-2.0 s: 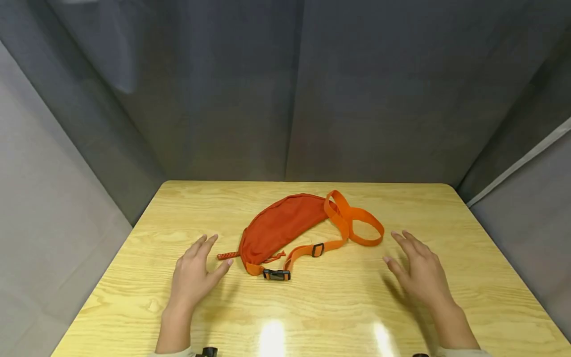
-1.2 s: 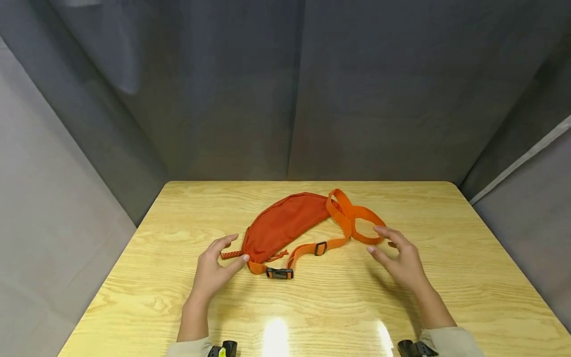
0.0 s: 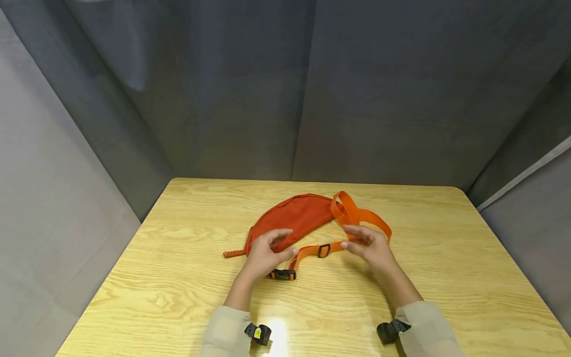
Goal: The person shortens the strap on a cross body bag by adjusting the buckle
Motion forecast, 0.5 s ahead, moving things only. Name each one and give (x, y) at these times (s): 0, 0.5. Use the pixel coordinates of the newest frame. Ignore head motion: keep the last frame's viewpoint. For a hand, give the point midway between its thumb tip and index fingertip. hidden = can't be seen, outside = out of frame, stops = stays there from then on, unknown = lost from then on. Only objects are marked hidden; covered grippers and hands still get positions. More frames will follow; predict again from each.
left hand: (303, 239) (319, 243)

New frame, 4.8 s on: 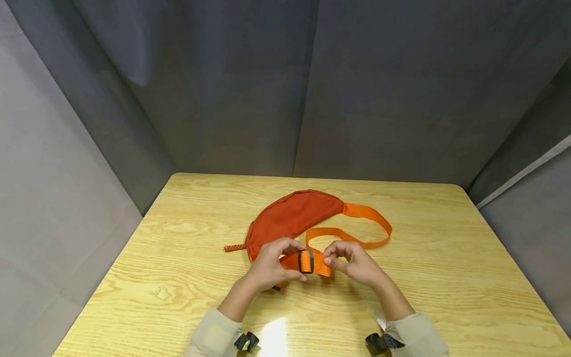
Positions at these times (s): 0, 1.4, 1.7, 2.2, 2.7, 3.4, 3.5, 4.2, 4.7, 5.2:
left hand: (313, 262) (314, 262) (316, 264) (314, 262) (313, 261) (301, 261) (300, 260) (303, 259) stops
right hand: (332, 258) (329, 258) (325, 258) (321, 259) (317, 263) (319, 261) (319, 261) (318, 261) (320, 259) (322, 258)

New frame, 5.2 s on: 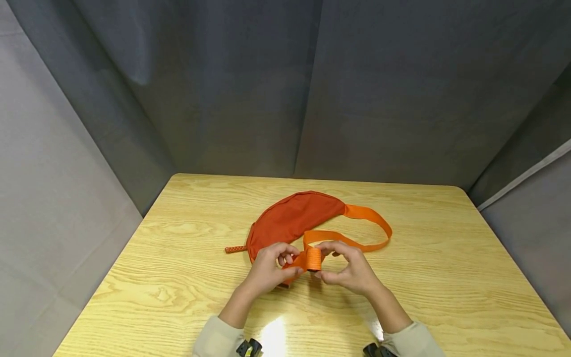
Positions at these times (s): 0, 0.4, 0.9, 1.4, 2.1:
left hand: (308, 261) (305, 261) (293, 257) (296, 258) (301, 257)

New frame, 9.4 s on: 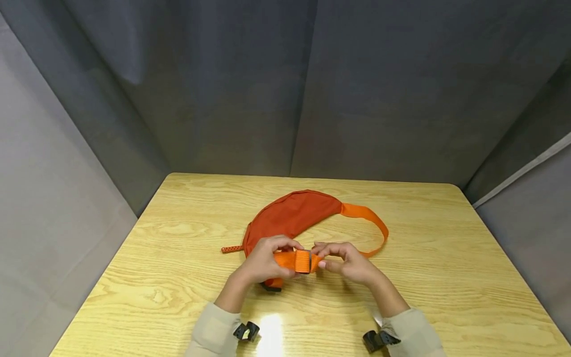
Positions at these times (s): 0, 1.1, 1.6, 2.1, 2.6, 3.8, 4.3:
left hand: (307, 260) (311, 258) (307, 252) (295, 252) (303, 250) (295, 246) (301, 249)

